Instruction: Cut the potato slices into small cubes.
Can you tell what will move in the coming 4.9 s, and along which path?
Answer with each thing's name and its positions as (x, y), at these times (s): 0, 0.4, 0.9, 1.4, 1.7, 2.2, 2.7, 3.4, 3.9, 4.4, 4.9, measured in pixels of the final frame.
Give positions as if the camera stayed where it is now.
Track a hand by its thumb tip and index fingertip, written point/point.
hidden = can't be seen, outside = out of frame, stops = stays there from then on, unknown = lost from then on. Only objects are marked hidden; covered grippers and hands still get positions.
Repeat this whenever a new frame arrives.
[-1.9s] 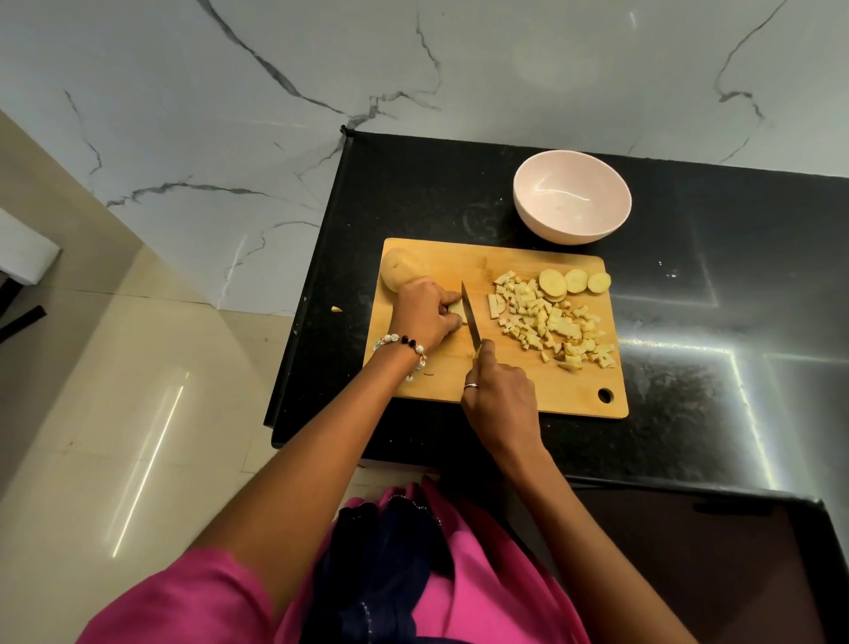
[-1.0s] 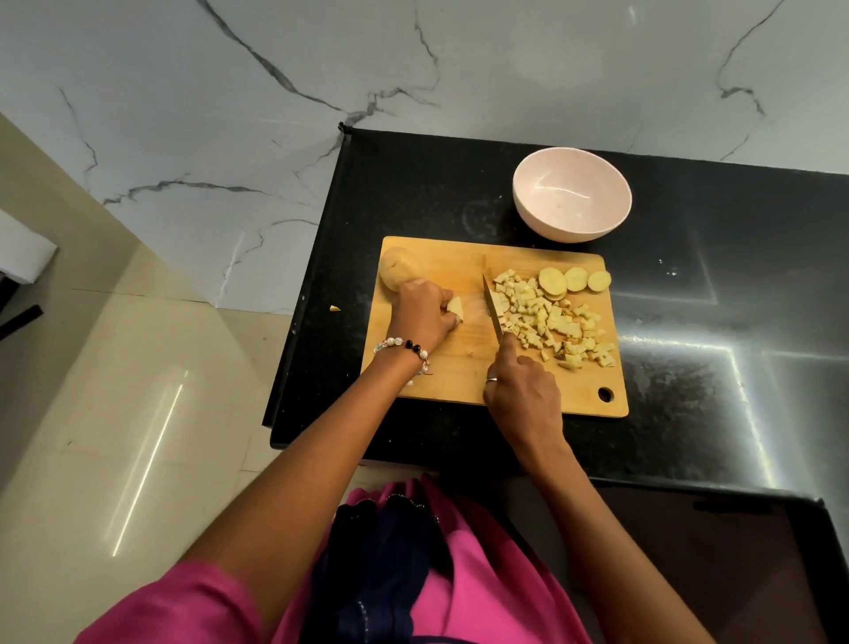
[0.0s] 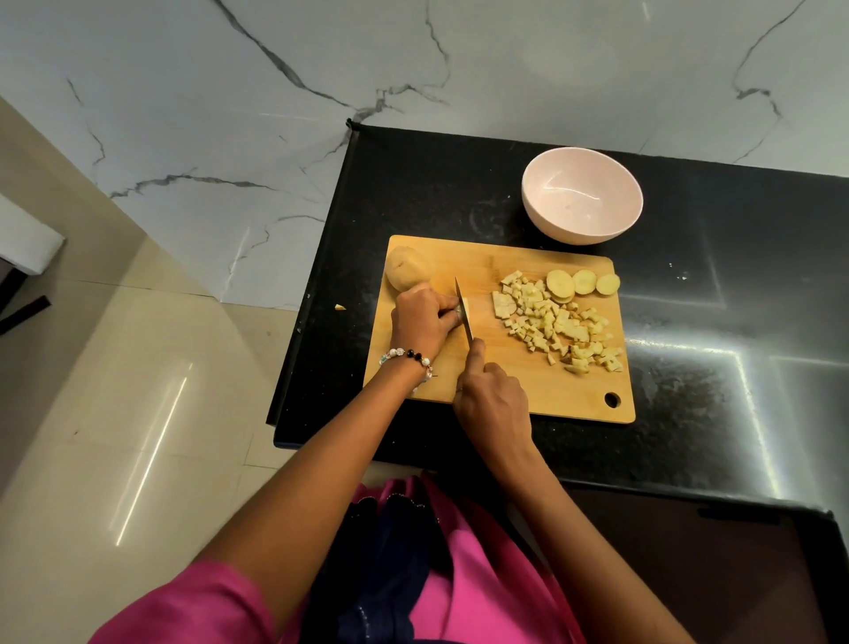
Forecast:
yellow-handled knife: (466, 319) (480, 327) (457, 331) (520, 321) (542, 326) (578, 328) (636, 332) (602, 307) (586, 313) (498, 329) (495, 323)
round potato slice: (560, 283) (560, 283) (560, 283) (560, 283) (560, 283) (560, 283) (566, 280) (557, 270) (516, 268) (475, 311) (478, 311)
left hand: (460, 310)/(454, 296) (458, 314)/(452, 294) (428, 302)/(430, 292) (430, 302)/(434, 293) (435, 303)/(441, 293) (499, 311)/(555, 281) (578, 290)/(555, 271) (567, 276)/(556, 241) (531, 271)/(514, 242) (483, 326)/(469, 283) (483, 323)/(473, 279)
right hand: (474, 379)/(482, 337) (488, 375)/(500, 330) (469, 376)/(478, 333) (530, 374)/(542, 330) (551, 376)/(562, 340) (626, 382)/(601, 337) (634, 346)/(648, 318) (608, 334)/(621, 317) (597, 342)/(594, 337) (504, 363)/(514, 338) (499, 369)/(510, 324)

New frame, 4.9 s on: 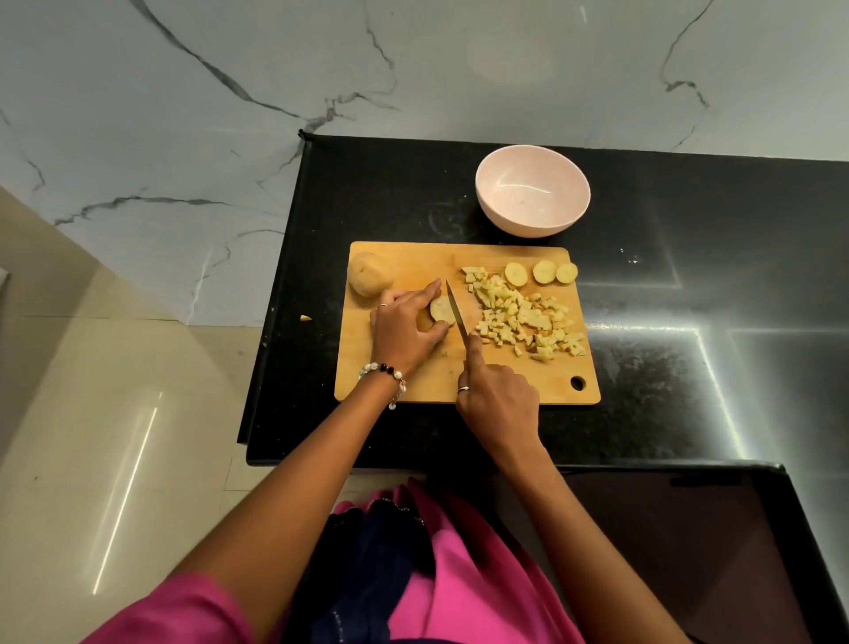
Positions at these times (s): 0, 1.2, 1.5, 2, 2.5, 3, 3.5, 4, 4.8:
yellow-handled knife: (459, 320) (459, 326) (461, 319) (450, 306) (455, 329) (444, 308) (446, 318) (443, 311) (447, 331)
left hand: (449, 321)/(435, 278) (446, 318)/(434, 278) (446, 320)/(434, 278) (445, 321)/(432, 280) (443, 324)/(429, 277) (440, 316)/(425, 273) (436, 318)/(419, 271) stops
right hand: (467, 364)/(474, 320) (468, 358)/(475, 343) (470, 348)/(471, 321) (458, 348)/(461, 305) (460, 372)/(468, 325) (457, 356)/(458, 310) (453, 363)/(460, 315) (449, 356)/(456, 311) (454, 376)/(461, 329)

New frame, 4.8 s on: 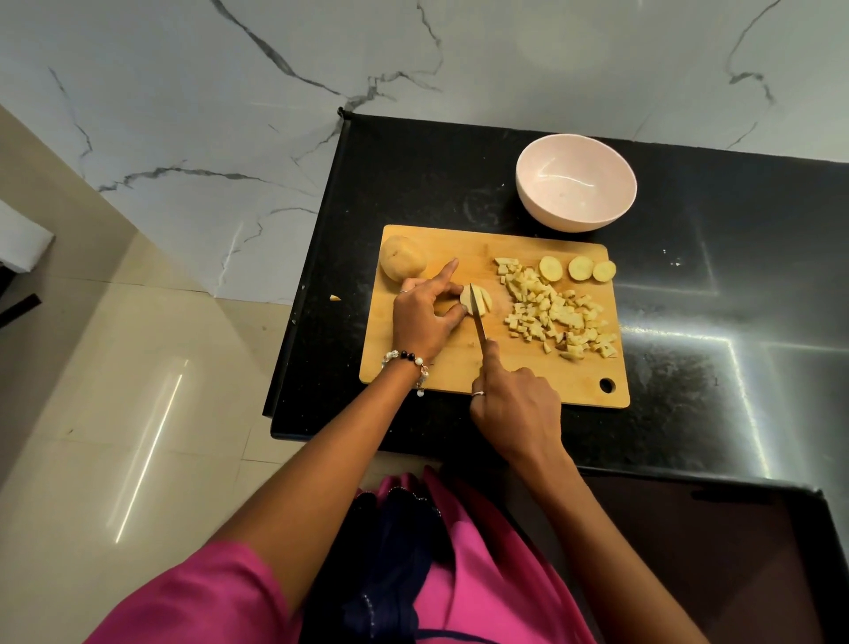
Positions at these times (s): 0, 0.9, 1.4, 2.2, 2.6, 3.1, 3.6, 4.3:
yellow-handled knife: (478, 321) (471, 317) (505, 311) (486, 321) (521, 310) (522, 311) (520, 313) (513, 309)
left hand: (464, 303)/(451, 257) (462, 301)/(449, 257) (473, 304)/(453, 273) (442, 286)/(444, 271) (474, 294)/(462, 270) (482, 288)/(456, 265) (483, 298)/(475, 265) (466, 285)/(457, 284)
right hand: (481, 367)/(492, 320) (473, 365)/(481, 316) (517, 335)/(508, 325) (495, 349)/(491, 320) (526, 336)/(532, 305) (527, 335)/(531, 310) (525, 337)/(529, 316) (516, 340)/(523, 308)

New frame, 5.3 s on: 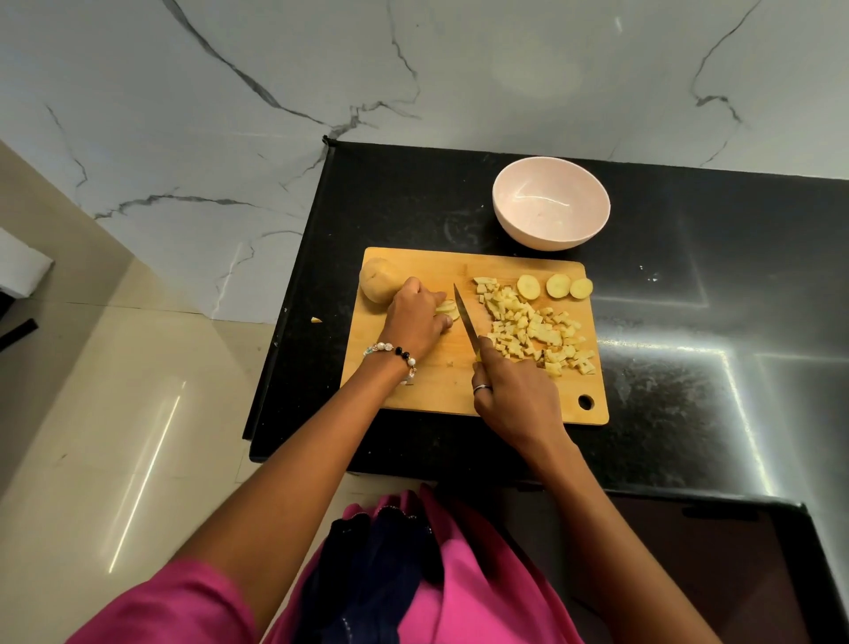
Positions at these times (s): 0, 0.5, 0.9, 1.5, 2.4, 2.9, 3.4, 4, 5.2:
yellow-handled knife: (470, 328) (470, 326) (470, 323) (458, 318) (476, 322) (447, 316) (455, 324) (444, 323) (437, 322)
round potato slice: (448, 311) (448, 310) (452, 310) (448, 311) (441, 311) (442, 315) (444, 315) (438, 316) (431, 316)
left hand: (449, 312)/(439, 282) (450, 314)/(436, 282) (453, 311)/(447, 284) (448, 313)/(441, 287) (439, 319)/(428, 290) (437, 308)/(433, 299) (439, 310)/(433, 301) (432, 309)/(426, 297) (426, 311)/(421, 301)
right hand: (477, 358)/(478, 321) (479, 358)/(482, 317) (478, 354)/(482, 317) (467, 357)/(471, 315) (481, 359)/(491, 318) (457, 357)/(461, 316) (467, 373)/(471, 326) (452, 362)/(457, 322) (446, 363)/(452, 323)

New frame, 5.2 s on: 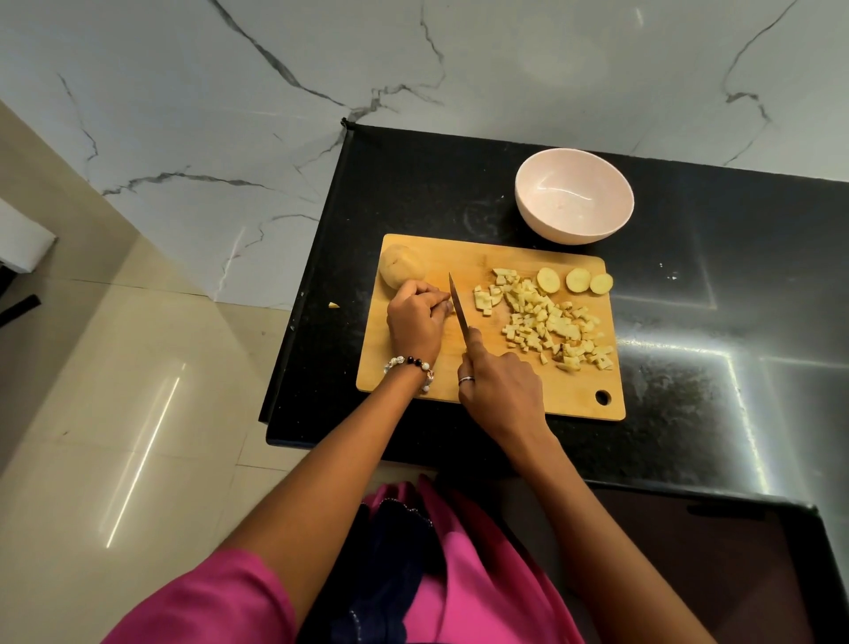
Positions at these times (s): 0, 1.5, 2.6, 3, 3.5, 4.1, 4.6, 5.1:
yellow-handled knife: (459, 312) (453, 327) (555, 318) (606, 316) (599, 309) (555, 305) (488, 319) (487, 316)
round potato slice: (548, 280) (548, 280) (548, 280) (557, 276) (561, 277) (494, 295) (472, 307) (472, 307)
left hand: (445, 301)/(441, 291) (413, 295)/(425, 282) (458, 284)/(466, 279) (569, 276)/(544, 260) (571, 280)/(549, 266) (519, 298)/(484, 283) (478, 316)/(464, 284) (478, 316)/(467, 286)
right hand: (467, 353)/(473, 313) (459, 366)/(466, 325) (560, 354)/(568, 317) (608, 349)/(617, 318) (602, 339)/(610, 309) (557, 334)/(566, 306) (494, 353)/(503, 316) (489, 357)/(502, 318)

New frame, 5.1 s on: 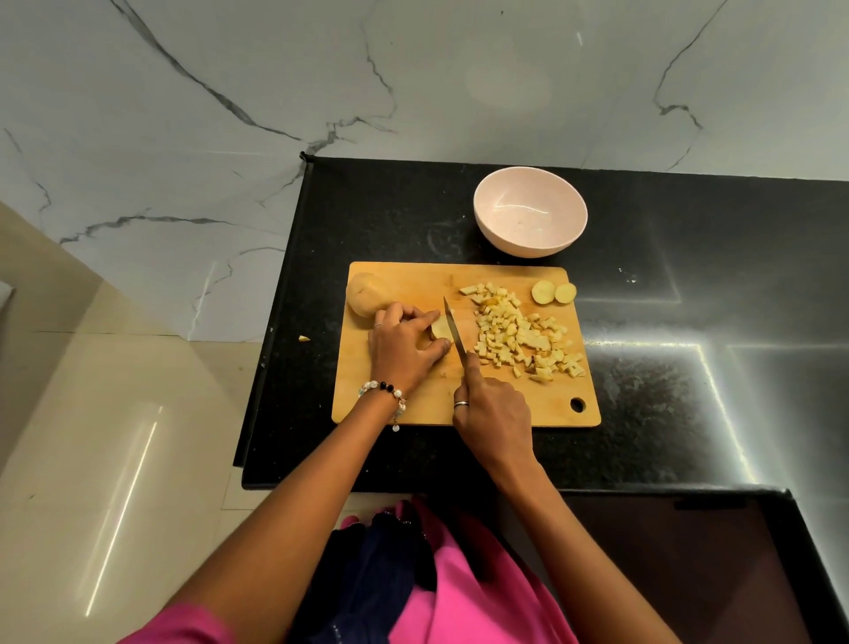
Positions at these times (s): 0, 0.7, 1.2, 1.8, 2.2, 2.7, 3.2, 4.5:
left hand: (449, 336)/(435, 307) (448, 335)/(434, 306) (429, 335)/(421, 298) (450, 329)/(439, 299) (450, 329)/(431, 279) (449, 330)/(419, 277) (442, 323)/(410, 278) (437, 325)/(429, 316)
right hand: (462, 376)/(471, 336) (465, 398)/(470, 347) (470, 377)/(477, 339) (469, 374)/(473, 335) (466, 377)/(472, 333) (468, 391)/(475, 346) (463, 366)/(463, 322) (471, 379)/(470, 343)

